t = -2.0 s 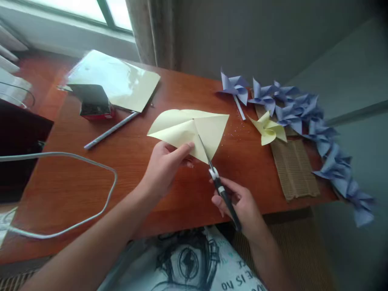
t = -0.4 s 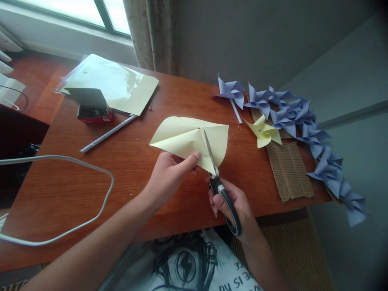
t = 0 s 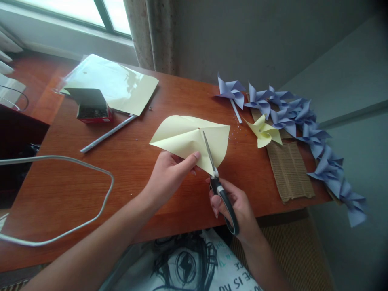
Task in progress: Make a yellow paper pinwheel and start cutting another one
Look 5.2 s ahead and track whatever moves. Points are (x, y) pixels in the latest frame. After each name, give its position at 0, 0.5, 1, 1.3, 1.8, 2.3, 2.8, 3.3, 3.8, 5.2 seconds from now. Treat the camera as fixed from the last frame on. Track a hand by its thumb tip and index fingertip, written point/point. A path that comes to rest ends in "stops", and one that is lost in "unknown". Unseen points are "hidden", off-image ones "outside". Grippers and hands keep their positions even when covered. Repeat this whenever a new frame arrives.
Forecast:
creased yellow paper square: (193, 140) (194, 139) (194, 137) (194, 139) (194, 140) (197, 141) (198, 141) (198, 141) (198, 140) (222, 170)
black and white scissors: (216, 179) (216, 179) (216, 179) (216, 178) (216, 179) (217, 179) (217, 178) (217, 177) (217, 178) (266, 149)
left hand: (204, 155)/(201, 161) (204, 154)/(201, 160) (204, 155)/(201, 158) (204, 156)/(201, 159) (204, 156)/(202, 158) (204, 155)/(202, 158) (205, 159)/(204, 160) (206, 158)/(205, 159) (206, 158)/(204, 160) (204, 178)/(211, 171)
right hand: (211, 196)/(206, 183) (208, 198)/(205, 184) (205, 199)/(205, 183) (206, 199)/(206, 183) (213, 200)/(206, 186) (211, 198)/(206, 183) (211, 195)/(205, 181) (209, 195)/(204, 180) (207, 196)/(204, 181) (252, 165)/(243, 158)

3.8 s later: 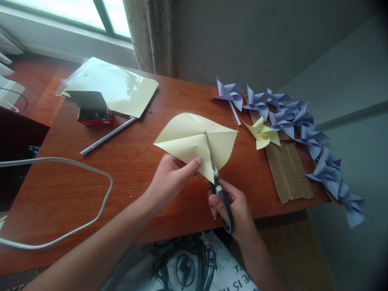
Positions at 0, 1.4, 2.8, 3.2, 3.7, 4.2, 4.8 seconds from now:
creased yellow paper square: (198, 142) (221, 172) (179, 121) (177, 123) (181, 128) stops
black and white scissors: (216, 179) (265, 150) (235, 161) (211, 185) (211, 180) stops
left hand: (206, 160)/(203, 161) (203, 180)/(210, 173) (191, 145)/(190, 154) (194, 146)/(191, 156) (199, 152)/(196, 160) stops
right hand: (206, 197)/(204, 182) (251, 166)/(242, 159) (231, 178)/(223, 169) (215, 212)/(202, 192) (216, 206)/(203, 189) stops

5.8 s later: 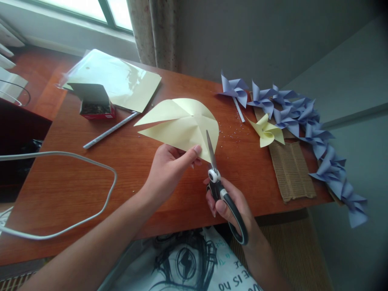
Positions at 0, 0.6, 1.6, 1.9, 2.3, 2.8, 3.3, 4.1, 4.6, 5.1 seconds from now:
right hand: (215, 202)/(206, 185) (216, 205)/(205, 186) (216, 203)/(205, 186) (216, 201)/(205, 186) (214, 201)/(205, 186) (213, 203)/(205, 187) (212, 203)/(205, 186) (208, 201)/(204, 186) (207, 199)/(203, 187) (204, 201)/(203, 186)

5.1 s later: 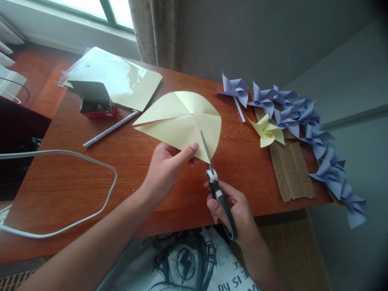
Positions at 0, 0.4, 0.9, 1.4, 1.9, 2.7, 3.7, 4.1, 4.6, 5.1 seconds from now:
creased yellow paper square: (186, 123) (184, 126) (190, 131) (191, 132) (191, 131) (190, 131) (190, 128) (191, 136) stops
left hand: (200, 145)/(199, 153) (198, 141)/(197, 144) (203, 147)/(200, 151) (204, 150)/(201, 152) (203, 147)/(201, 153) (203, 147)/(201, 152) (203, 147)/(201, 152) (196, 140)/(197, 133) (200, 145)/(201, 133) (200, 146)/(203, 139)
right hand: (205, 201)/(203, 186) (208, 204)/(204, 189) (211, 200)/(204, 187) (211, 196)/(204, 184) (210, 196)/(203, 185) (208, 197)/(202, 186) (206, 196)/(201, 189) (204, 201)/(201, 190) (209, 198)/(201, 190) (207, 196)/(201, 189)

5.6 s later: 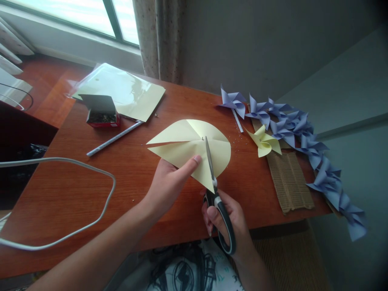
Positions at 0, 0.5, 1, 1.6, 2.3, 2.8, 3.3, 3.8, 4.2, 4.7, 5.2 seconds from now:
creased yellow paper square: (195, 148) (195, 147) (195, 148) (191, 142) (182, 139) (209, 173) (216, 155) (204, 152) (198, 150) (196, 150) (207, 149)
black and white scissors: (215, 188) (215, 188) (213, 189) (210, 192) (256, 190) (260, 154) (272, 150) (246, 160) (233, 161) (223, 164) (246, 155)
left hand: (202, 157)/(203, 152) (202, 157)/(204, 151) (204, 157)/(204, 149) (200, 152)/(200, 145) (189, 147)/(186, 132) unknown
right hand: (207, 206)/(200, 198) (206, 207)/(200, 198) (204, 211)/(201, 196) (200, 215)/(199, 198) (249, 214)/(242, 195) (253, 175)/(245, 162) (246, 163)/(250, 156) (222, 169)/(233, 159) (213, 173)/(226, 161) (208, 177)/(221, 163) (223, 168)/(234, 157)

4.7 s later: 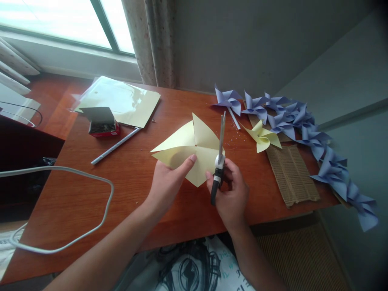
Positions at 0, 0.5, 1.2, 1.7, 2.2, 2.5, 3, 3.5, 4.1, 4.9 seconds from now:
creased yellow paper square: (192, 151) (202, 149) (179, 135) (186, 138) (186, 138) (186, 140) (186, 140) (187, 137) (187, 137) (184, 140)
black and white scissors: (219, 162) (241, 152) (219, 190) (213, 187) stops
left hand: (197, 155)/(194, 147) (212, 169)/(210, 173) (192, 152)/(192, 161) (199, 157)/(199, 166) stops
right hand: (206, 176)/(218, 162) (220, 166)/(230, 155) (220, 214)/(214, 198) (215, 213)/(208, 195) (214, 211)/(207, 195) (213, 211)/(207, 194) (213, 211)/(208, 194) (212, 210)/(207, 194) stops

